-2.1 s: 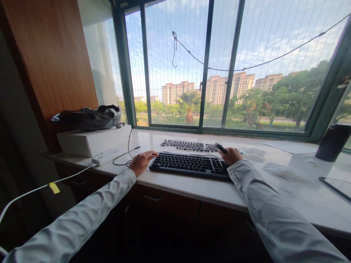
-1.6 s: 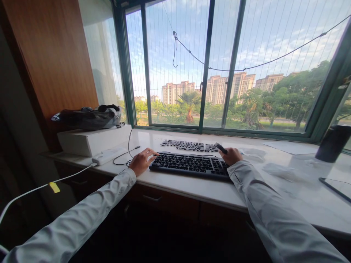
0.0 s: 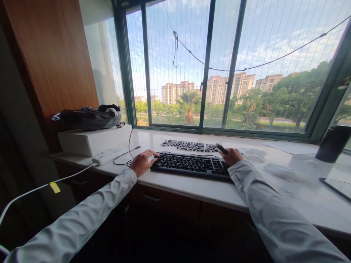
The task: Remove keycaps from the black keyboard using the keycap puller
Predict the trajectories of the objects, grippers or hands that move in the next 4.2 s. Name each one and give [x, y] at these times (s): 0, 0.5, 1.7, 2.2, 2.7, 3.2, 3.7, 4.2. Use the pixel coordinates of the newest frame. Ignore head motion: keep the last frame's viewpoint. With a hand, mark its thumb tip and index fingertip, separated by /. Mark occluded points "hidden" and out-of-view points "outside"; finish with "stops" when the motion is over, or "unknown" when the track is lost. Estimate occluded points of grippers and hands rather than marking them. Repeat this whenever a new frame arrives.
small black keycap: hidden hidden hidden hidden [156, 154] [163, 145] hidden hidden
left hand: [157, 158]/[159, 157] [157, 158]/[159, 157] [157, 158]/[159, 157] [157, 158]/[159, 157] [157, 156]/[158, 154] [164, 146]/[161, 143] [175, 147]/[174, 145] [176, 147]/[176, 146]

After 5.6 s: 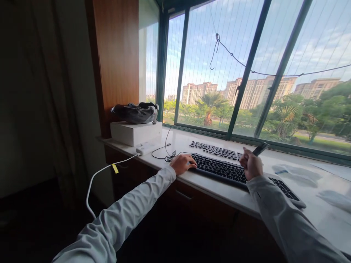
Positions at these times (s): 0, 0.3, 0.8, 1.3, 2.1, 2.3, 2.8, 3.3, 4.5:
black-handled keycap puller: [257, 152] [222, 151] [212, 152] [207, 149] [222, 148] [226, 148] [269, 165] [265, 166] [264, 163]
left hand: [197, 167]/[197, 166] [195, 166]/[196, 165] [194, 165]/[197, 164] [193, 165]/[196, 164] [191, 160]/[192, 158] [190, 157]/[191, 157] [191, 154]/[192, 155] [202, 148]/[200, 149] [202, 152]/[200, 151]
right hand: [238, 146]/[245, 158] [212, 147]/[215, 155] [203, 148]/[206, 155] [200, 144]/[203, 155] unknown

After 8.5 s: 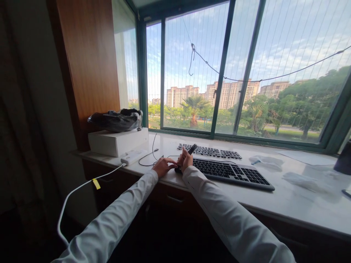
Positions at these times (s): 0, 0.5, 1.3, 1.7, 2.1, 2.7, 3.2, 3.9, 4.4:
black-handled keycap puller: [190, 151] [191, 152] [190, 151] [194, 153] [194, 143] [230, 158] [233, 159] [233, 158] [254, 162]
small black keycap: hidden hidden [174, 163] [173, 158] [172, 158] [174, 157] [184, 148] hidden hidden
left hand: [177, 166]/[177, 166] [178, 167]/[177, 166] [176, 164]/[175, 161] [176, 161]/[174, 159] [174, 160]/[172, 157] [176, 160]/[173, 157] [184, 149]/[185, 148] [184, 149]/[184, 148] [188, 151]/[187, 151]
right hand: [183, 147]/[185, 157] [184, 146]/[186, 157] [183, 146]/[184, 154] [190, 145]/[188, 154] [184, 141]/[189, 150] [235, 159]/[235, 161] [237, 161]/[237, 163] [237, 161]/[239, 161] [257, 167]/[261, 165]

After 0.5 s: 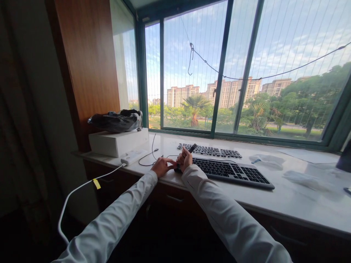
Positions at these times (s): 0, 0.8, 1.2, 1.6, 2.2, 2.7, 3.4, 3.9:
black-handled keycap puller: [190, 151] [189, 150] [193, 152] [193, 142] [230, 157] [233, 158] [233, 157] [255, 161]
small black keycap: hidden [174, 162] [173, 158] [171, 157] [173, 157] [183, 147] hidden hidden
left hand: [178, 167]/[177, 165] [175, 164]/[175, 160] [175, 160]/[173, 159] [173, 159]/[172, 157] [175, 159]/[173, 157] [184, 149]/[184, 148] [184, 148]/[184, 147] [187, 151]/[186, 150]
right hand: [183, 146]/[186, 156] [182, 145]/[183, 153] [189, 144]/[187, 153] [183, 141]/[188, 149] [234, 158]/[234, 159] [237, 160]/[237, 162] [237, 159]/[239, 160] [257, 166]/[261, 163]

